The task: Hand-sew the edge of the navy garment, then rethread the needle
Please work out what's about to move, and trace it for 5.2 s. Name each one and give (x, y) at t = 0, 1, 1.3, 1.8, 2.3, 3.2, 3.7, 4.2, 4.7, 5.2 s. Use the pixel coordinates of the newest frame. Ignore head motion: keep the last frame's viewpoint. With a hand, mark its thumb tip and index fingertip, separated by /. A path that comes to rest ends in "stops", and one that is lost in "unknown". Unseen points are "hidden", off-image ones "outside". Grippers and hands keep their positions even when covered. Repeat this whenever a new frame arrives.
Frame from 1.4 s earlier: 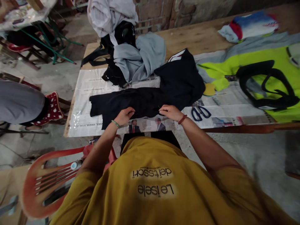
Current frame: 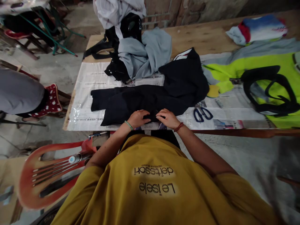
sewing needle with thread: (156, 115) (155, 119) (158, 118) (156, 123) (152, 124) (151, 126) (153, 125) (158, 119) (156, 123) (155, 120)
right hand: (156, 116)/(155, 118) (156, 122)/(155, 124) (159, 121)/(157, 123) (158, 123)/(157, 124) (154, 128)/(151, 128) (153, 129)/(149, 130) (156, 130)/(152, 131) (159, 122)/(156, 123) (158, 128)/(157, 129) (157, 125)/(154, 124)

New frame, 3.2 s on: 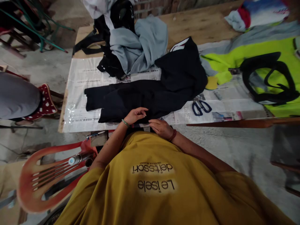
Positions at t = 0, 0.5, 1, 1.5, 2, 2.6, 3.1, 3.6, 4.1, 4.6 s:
sewing needle with thread: (150, 123) (152, 122) (156, 115) (155, 120) (153, 117) stops
right hand: (152, 126)/(148, 127) (155, 126)/(151, 127) (158, 118)/(154, 119) (157, 125)/(156, 125) (156, 121)/(153, 120) (157, 121)/(153, 120) (154, 118)/(152, 119) stops

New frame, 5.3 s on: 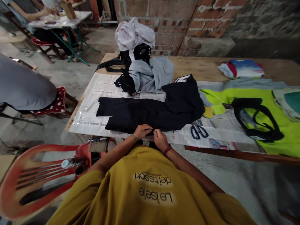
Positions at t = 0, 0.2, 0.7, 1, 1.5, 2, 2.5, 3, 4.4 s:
sewing needle with thread: (153, 130) (154, 130) (154, 129) (153, 129) (154, 126) (155, 124) (153, 126) (155, 125) (158, 105)
right hand: (155, 133)/(153, 133) (155, 133)/(152, 133) (154, 133)/(153, 135) (153, 133)/(152, 135) (155, 130)/(154, 135) (156, 123)/(155, 126) (154, 126)/(153, 126) (155, 122)/(157, 122) (158, 103)/(158, 103)

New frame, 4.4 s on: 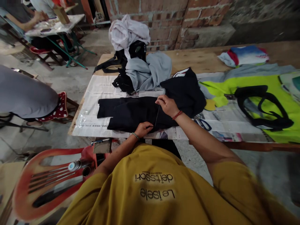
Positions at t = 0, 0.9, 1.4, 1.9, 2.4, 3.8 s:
sewing needle with thread: (157, 102) (175, 89) (179, 96) (154, 123) (163, 112) (162, 112)
right hand: (157, 100)/(157, 100) (181, 76)/(181, 79) (175, 97)/(176, 91) (156, 124)/(153, 125) (164, 112)/(162, 114) (164, 112)/(161, 113)

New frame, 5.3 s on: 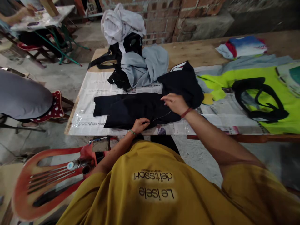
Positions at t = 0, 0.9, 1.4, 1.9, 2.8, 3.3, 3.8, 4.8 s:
sewing needle with thread: (162, 99) (151, 119) (152, 120) (151, 118) (148, 118) (151, 123) (158, 114) (150, 122)
right hand: (165, 100)/(161, 100) (153, 119)/(150, 122) (154, 118)/(150, 118) (149, 116)/(152, 117) (148, 117)/(151, 121) (149, 118)/(151, 122) (159, 114)/(158, 115) (151, 122)/(149, 123)

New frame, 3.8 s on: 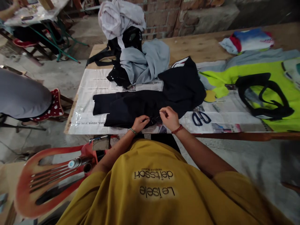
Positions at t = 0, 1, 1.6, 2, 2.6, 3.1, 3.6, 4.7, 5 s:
sewing needle with thread: (159, 112) (151, 121) (149, 118) (149, 119) (149, 119) (149, 114) (149, 103) (157, 92) (155, 114)
right hand: (160, 113)/(159, 113) (152, 121)/(149, 121) (150, 119)/(147, 119) (150, 117)/(148, 117) (150, 118)/(148, 118) (149, 110)/(149, 111) (150, 103)/(147, 104) (160, 97)/(154, 93) (155, 121)/(153, 118)

